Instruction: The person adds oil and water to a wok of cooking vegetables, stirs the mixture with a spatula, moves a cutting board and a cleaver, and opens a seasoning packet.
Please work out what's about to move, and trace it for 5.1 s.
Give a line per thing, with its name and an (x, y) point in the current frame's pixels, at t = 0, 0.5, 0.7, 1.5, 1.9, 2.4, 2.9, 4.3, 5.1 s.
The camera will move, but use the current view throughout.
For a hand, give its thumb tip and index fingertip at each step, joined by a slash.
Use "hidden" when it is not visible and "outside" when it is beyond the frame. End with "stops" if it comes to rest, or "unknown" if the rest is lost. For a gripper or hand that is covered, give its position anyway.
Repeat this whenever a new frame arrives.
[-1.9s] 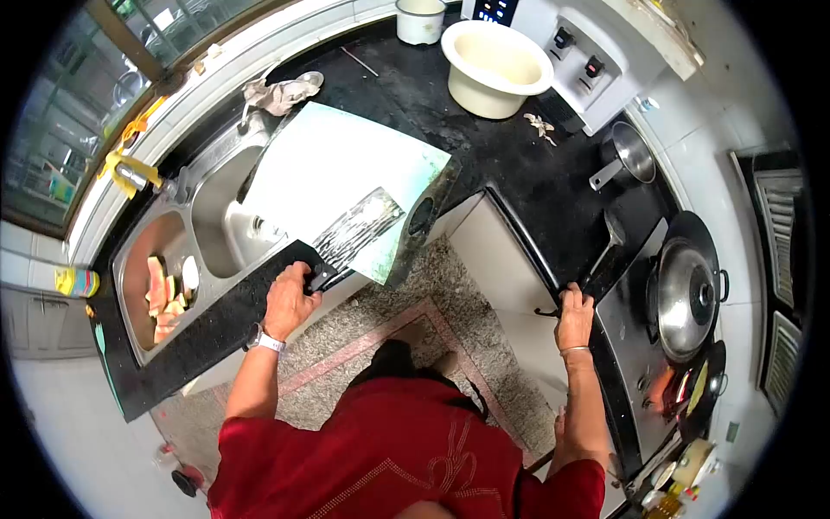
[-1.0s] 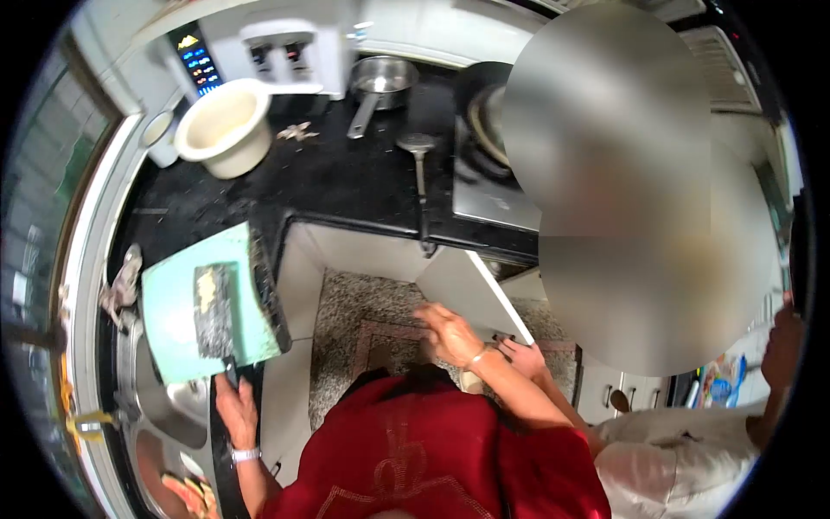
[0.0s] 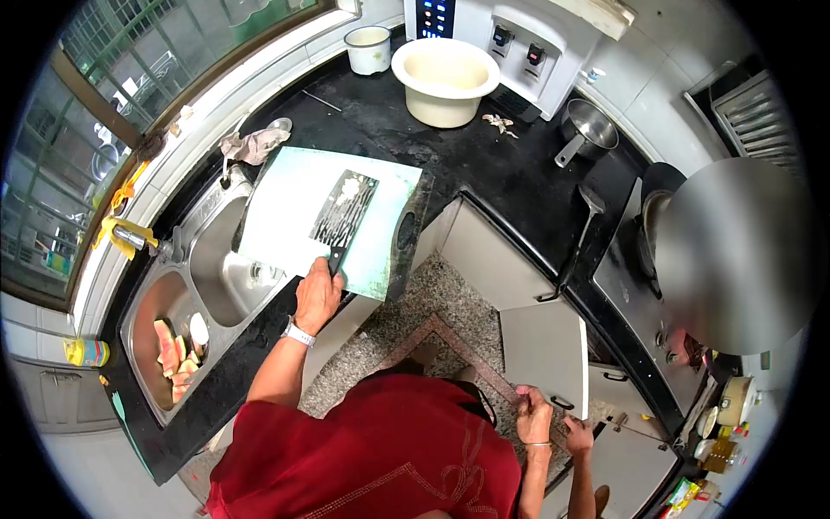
cleaver with black handle: (342, 218) (340, 226) (332, 229) (311, 213) (313, 215) (314, 215) (372, 220) (758, 370) (752, 353)
left hand: (336, 276)/(326, 269) (338, 279)/(325, 274) (329, 286)/(317, 279) (316, 252)/(303, 242) (330, 256)/(319, 245) (329, 255)/(320, 244) (358, 279)/(351, 267) (584, 381)/(579, 363) (576, 371)/(573, 353)
right hand: (529, 403)/(522, 392) (521, 417)/(514, 409) (508, 425)/(501, 418) (468, 433)/(471, 420) (459, 441)/(463, 430) (446, 450)/(454, 440) (447, 432)/(448, 419) (744, 381)/(740, 388) (743, 366)/(742, 372)

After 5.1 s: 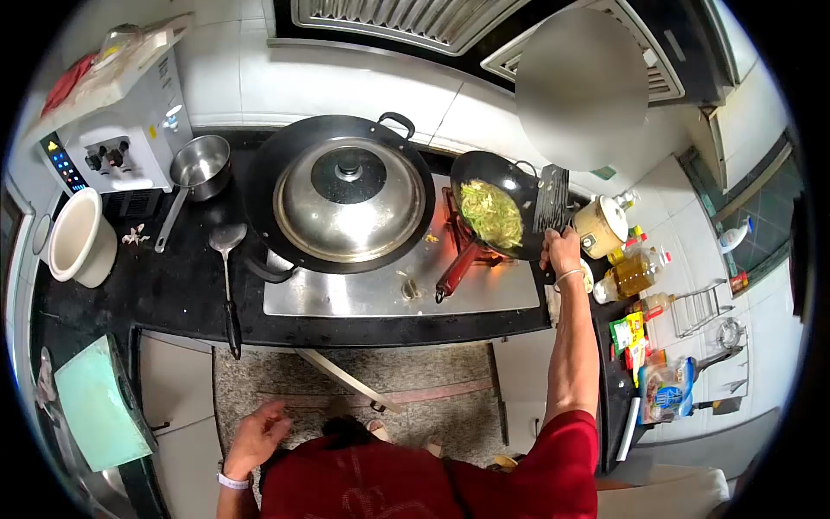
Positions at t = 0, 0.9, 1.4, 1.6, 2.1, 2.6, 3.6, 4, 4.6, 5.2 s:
cleaver with black handle: (552, 208) (561, 216) (572, 223) (586, 228) (573, 251) (484, 312) outside outside outside outside
green cutting board: (101, 405) (101, 405) (101, 405) (101, 405) (101, 405) (101, 405) (103, 412) (111, 446) (134, 500) (140, 516)
left hand: (286, 424)/(280, 406) (362, 344)/(367, 312) (597, 276)/(590, 233) (596, 267)/(593, 221) (521, 201)/(533, 191) (254, 321)/(259, 310) (98, 452)/(101, 448) (99, 480)/(98, 471) unknown
right hand: (549, 230)/(554, 236) (556, 233)/(558, 239) (572, 269)/(569, 271) (580, 277)/(579, 276) (559, 288)/(568, 285) (486, 344)/(492, 318) outside outside outside outside

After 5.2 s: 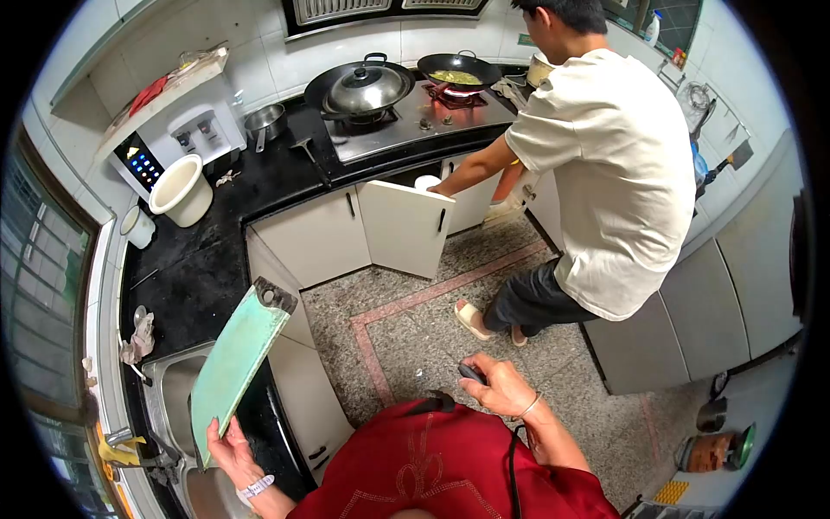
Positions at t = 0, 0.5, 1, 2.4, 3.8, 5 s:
cleaver with black handle: (447, 350) (438, 353) (443, 358) (648, 195) (672, 56) (657, 61)
green cutting board: (240, 363) (238, 364) (238, 364) (581, 262) (669, 80) (658, 92)
left hand: (212, 419)/(214, 411) (210, 419)/(212, 409) (210, 418)/(212, 410) (559, 277)/(549, 264) (583, 144)/(583, 147) (578, 148)/(573, 153)
right hand: (465, 382)/(469, 368) (463, 392)/(467, 377) (464, 395)/(471, 380) (646, 237)/(653, 233) (685, 83)/(688, 78) (670, 83)/(670, 82)

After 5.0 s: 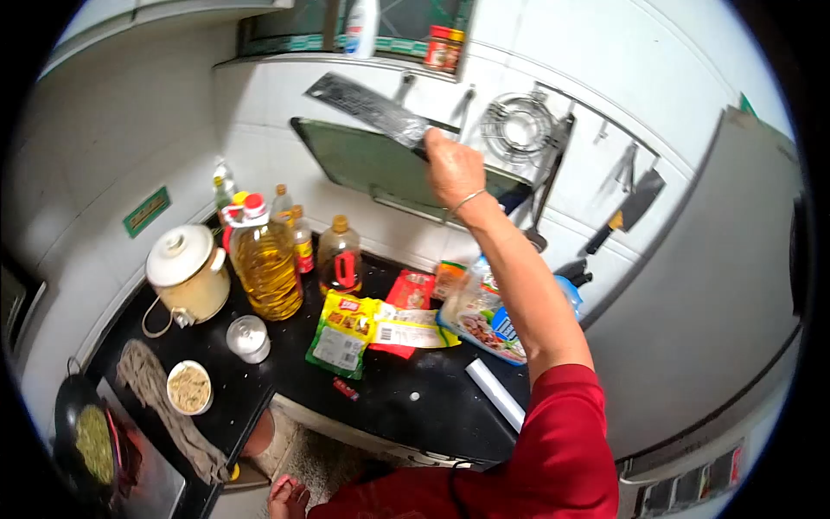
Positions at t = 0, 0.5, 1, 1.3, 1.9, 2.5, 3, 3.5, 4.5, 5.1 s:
cleaver with black handle: (376, 112) (658, 190) (648, 210) (633, 210) (595, 225) hidden hidden hidden hidden hidden
yellow and green seasoning pouch: (342, 333) (342, 333) (342, 333) (342, 333) (342, 333) (346, 333) (303, 356) outside hidden hidden
left hand: (286, 483)/(288, 474) (295, 457)/(296, 448) (303, 456)/(303, 450) (305, 466)/(307, 459) (302, 474)/(305, 468) (301, 503)/(301, 496) (309, 478)/(311, 466) outside unknown
right hand: (437, 155)/(438, 151) (630, 217)/(638, 235) (625, 232)/(632, 247) (603, 236)/(610, 242) (424, 326)/(408, 316) (367, 301)/(373, 300) (330, 326)/(340, 326) outside unknown

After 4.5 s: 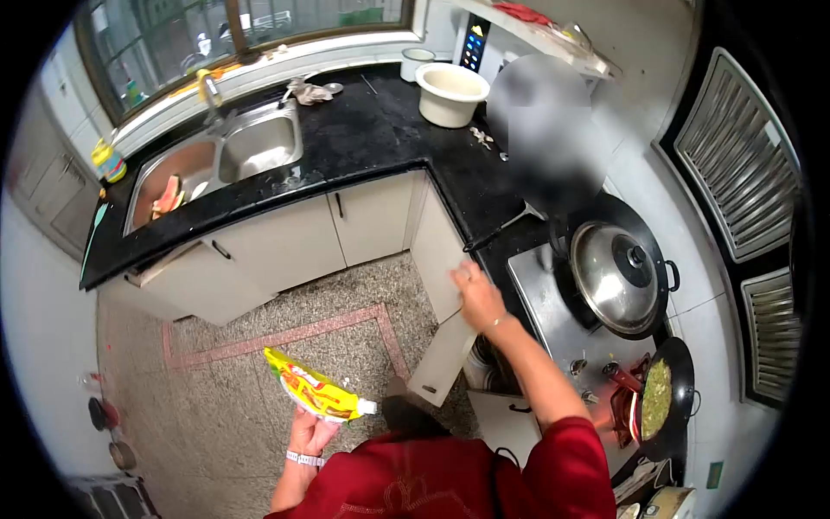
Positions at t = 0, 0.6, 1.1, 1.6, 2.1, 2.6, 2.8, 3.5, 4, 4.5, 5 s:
yellow and green seasoning pouch: (315, 389) (299, 357) (264, 302) (252, 306) (261, 310) (263, 305) (269, 307) (267, 304) (267, 306) (272, 309) (284, 316)
metal spatula with black handle: (508, 224) (504, 217) (380, 318) (359, 403) (375, 426) (383, 422) (380, 417) (379, 408) (390, 417) (396, 430) (410, 452)
left hand: (315, 414)/(315, 383) (296, 374)/(300, 350) (245, 340)/(249, 311) (232, 352)/(229, 321) (239, 359)/(234, 325) (241, 354)/(235, 320) (244, 350)/(240, 319) (243, 347)/(238, 315) (244, 352)/(240, 318) (249, 357)/(244, 324) (259, 368)/(257, 332)
right hand: (466, 293)/(454, 274) (478, 237)/(480, 236) (457, 369)/(458, 357) (418, 444)/(418, 436) (422, 460)/(425, 452) (425, 458)/(427, 449) (422, 457)/(426, 448) (423, 453)/(426, 443) (430, 462)/(432, 452) (434, 474)/(437, 465) (444, 495)/(447, 488)

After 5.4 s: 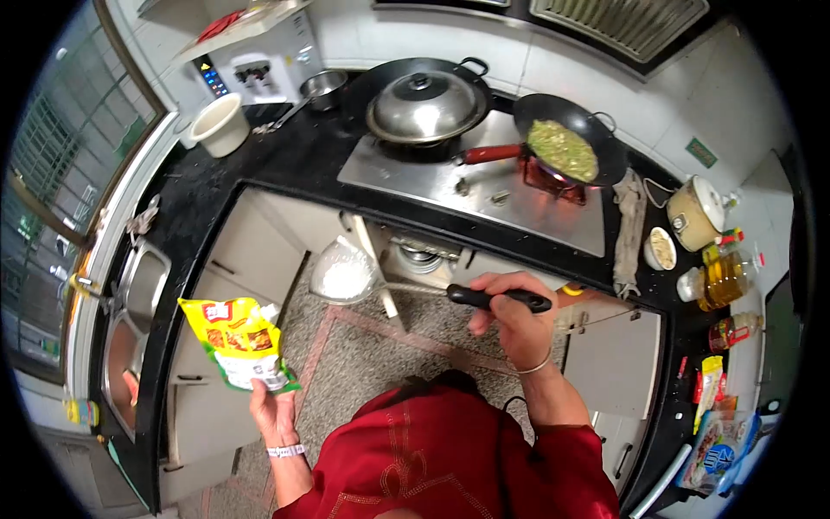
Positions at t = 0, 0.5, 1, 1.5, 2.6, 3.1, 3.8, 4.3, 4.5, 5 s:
yellow and green seasoning pouch: (240, 343) (288, 305) (308, 291) (305, 310) (376, 270) (463, 268) (564, 359) (643, 370) (643, 375) (635, 382)
metal spatula with black handle: (418, 289) (619, 170) (626, 148) hidden (575, 148) stops
small white cap: hidden hidden hidden hidden hidden (680, 417) (681, 415) (686, 398) (685, 402) (676, 407)
left hand: (251, 381)/(254, 360) (306, 342)/(300, 325) (326, 325)/(317, 313) (327, 345)/(317, 331) (395, 303)/(396, 273) (467, 301)/(468, 276) (558, 386)/(555, 362) (632, 399)/(625, 377) (633, 404)/(626, 380) (619, 415)/(616, 388)
right hand: (495, 301)/(491, 292) (663, 185)/(661, 178) (643, 149)/(641, 146) (556, 132)/(553, 131) (691, 300)/(687, 303) (669, 439)/(669, 438) (674, 425)/(678, 413) (678, 405)/(684, 395) (678, 408)/(685, 396) (674, 411)/(672, 402)

